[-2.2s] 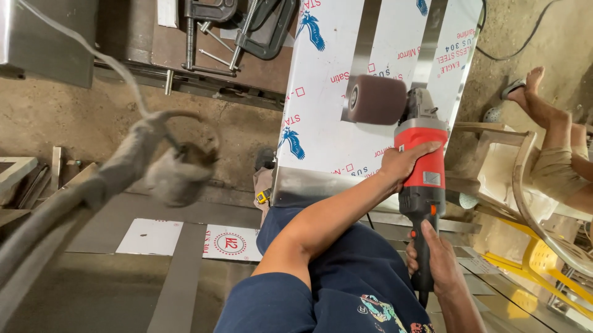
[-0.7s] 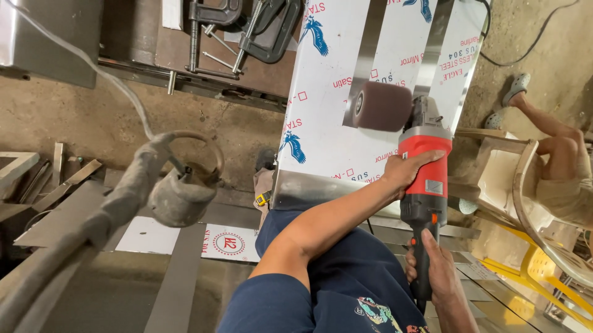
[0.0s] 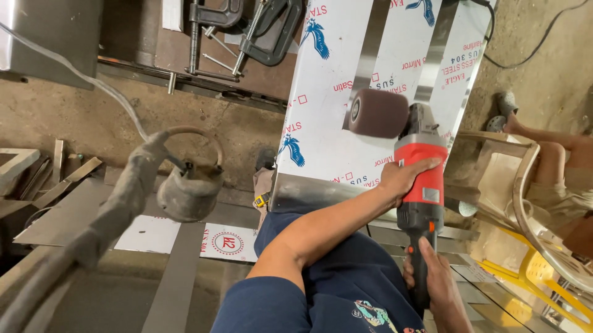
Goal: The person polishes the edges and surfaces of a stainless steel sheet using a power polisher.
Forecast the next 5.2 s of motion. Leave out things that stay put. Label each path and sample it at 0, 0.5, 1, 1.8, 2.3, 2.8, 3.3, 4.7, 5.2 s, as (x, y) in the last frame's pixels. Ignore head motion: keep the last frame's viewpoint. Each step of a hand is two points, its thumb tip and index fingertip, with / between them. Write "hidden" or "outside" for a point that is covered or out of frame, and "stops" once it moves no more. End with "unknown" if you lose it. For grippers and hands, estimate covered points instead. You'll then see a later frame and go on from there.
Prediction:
red power polisher with abrasive drum: (420, 170) (424, 165) (421, 171) (427, 170) (505, 186) (546, 199) (568, 182) (589, 72) (581, 24)
left hand: (435, 160)/(427, 164) (438, 157)/(426, 167) (436, 161)/(429, 165) (443, 166)/(435, 168) (528, 197)/(510, 185) (588, 222)/(563, 201) outside outside/(591, 63) (528, 36)/(504, 43)
right hand: (425, 239)/(408, 251) (427, 236)/(410, 248) (426, 240)/(410, 252) (429, 244)/(411, 255) (460, 267)/(449, 251) (486, 255)/(484, 248) (525, 233)/(525, 231) outside unknown

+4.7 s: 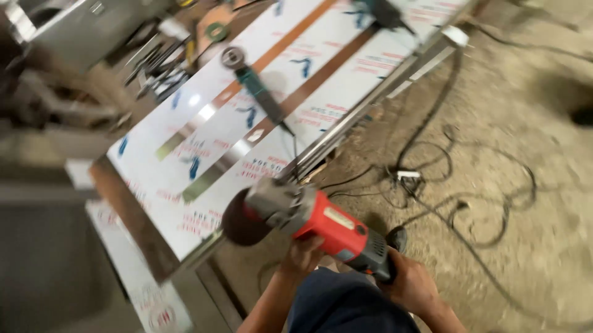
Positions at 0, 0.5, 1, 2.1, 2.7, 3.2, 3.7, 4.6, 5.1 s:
red power polisher with abrasive drum: (320, 220) (440, 224) (522, 227) outside outside outside outside outside outside
left hand: (320, 239)/(322, 210) (335, 181)/(323, 179) (303, 136)/(294, 135) outside outside outside outside outside outside

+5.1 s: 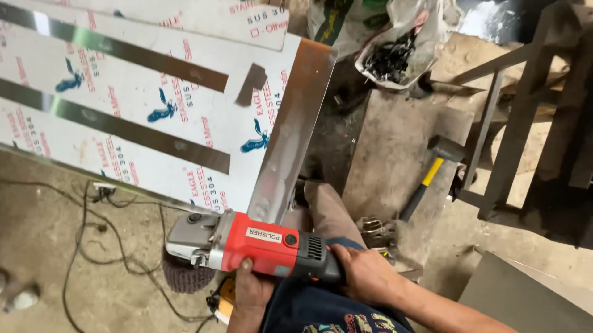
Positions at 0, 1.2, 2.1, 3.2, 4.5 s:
red power polisher with abrasive drum: (252, 245) outside outside outside outside
left hand: (248, 262)/(256, 238) outside outside outside outside
right hand: (344, 283)/(334, 247) (532, 32)/(548, 19) (527, 8)/(529, 8) (520, 18)/(525, 20) (526, 20)/(536, 21)

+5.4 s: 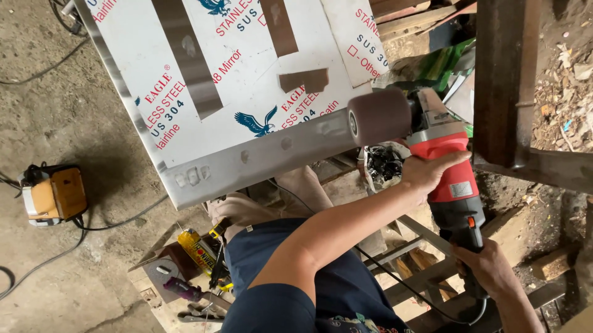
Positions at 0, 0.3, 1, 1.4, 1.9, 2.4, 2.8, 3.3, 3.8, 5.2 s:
red power polisher with abrasive drum: (442, 161) (442, 158) (440, 159) (440, 159) (442, 160) (448, 167) (449, 168) (446, 169) (418, 170) (415, 169)
left hand: (467, 157)/(453, 155) (467, 154)/(451, 154) (466, 152)/(449, 153) (465, 152)/(449, 151) (465, 156)/(449, 157) (471, 159)/(454, 162) (472, 162)/(455, 162) (468, 164)/(450, 167) (441, 169)/(429, 168) (437, 166)/(424, 166)
right hand: (455, 250)/(461, 257) (457, 247)/(463, 256) (451, 246)/(456, 253) (450, 246)/(454, 251) (451, 251)/(459, 259) (454, 253)/(460, 258) (457, 253)/(460, 256) (452, 258)/(457, 262) (434, 259)/(438, 260) (428, 260)/(434, 264)

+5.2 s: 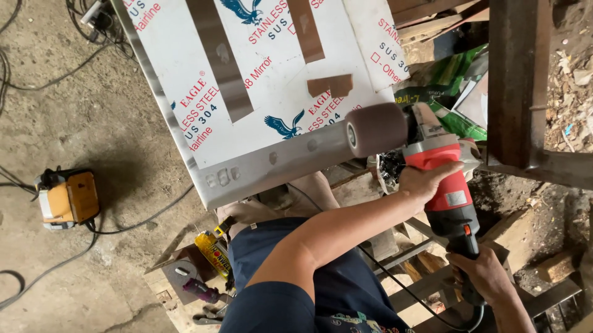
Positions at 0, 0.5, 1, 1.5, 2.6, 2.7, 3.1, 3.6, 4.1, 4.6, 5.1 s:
red power polisher with abrasive drum: (435, 169) (437, 168) (432, 173) (439, 174) (431, 180) (417, 182) (408, 182) (403, 180) (395, 180) (409, 188) (400, 189)
left hand: (460, 166)/(445, 166) (460, 165)/(444, 163) (457, 166)/(444, 171) (464, 171)/(448, 171) (454, 175)/(436, 177) (441, 179)/(426, 180) (426, 179)/(414, 179) (422, 178)/(413, 177) (417, 178)/(410, 178) (425, 186)/(415, 183) (416, 187)/(409, 185)
right hand: (448, 257)/(454, 261) (451, 255)/(455, 260) (450, 258)/(456, 262) (451, 259)/(457, 267) (445, 266)/(448, 271) (434, 268)/(439, 275) (426, 267)/(429, 268) (419, 264)/(426, 268) (413, 263)/(421, 267) (424, 271)/(432, 282) (418, 272)/(427, 281)

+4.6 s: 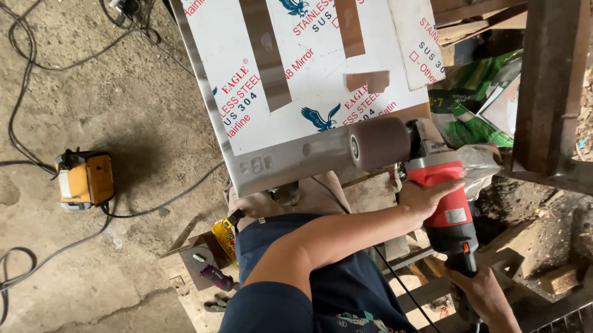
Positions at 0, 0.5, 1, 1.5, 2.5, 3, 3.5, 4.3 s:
red power polisher with abrasive drum: (437, 187) (428, 188) (417, 192) (395, 200) (392, 194) (392, 198) (395, 198) (395, 190)
left hand: (459, 185)/(445, 183) (451, 186)/(439, 184) (437, 186)/(422, 184) (412, 197)/(400, 199) (409, 193)/(399, 190) (409, 197)/(399, 194) (411, 197)/(403, 195) (410, 190)/(401, 187)
right hand: (446, 270)/(453, 281) (441, 270)/(448, 280) (430, 275)/(434, 275) (403, 283)/(409, 292) (402, 278)/(405, 279) (401, 281)/(406, 291) (406, 281)/(413, 288) (401, 274)/(403, 279)

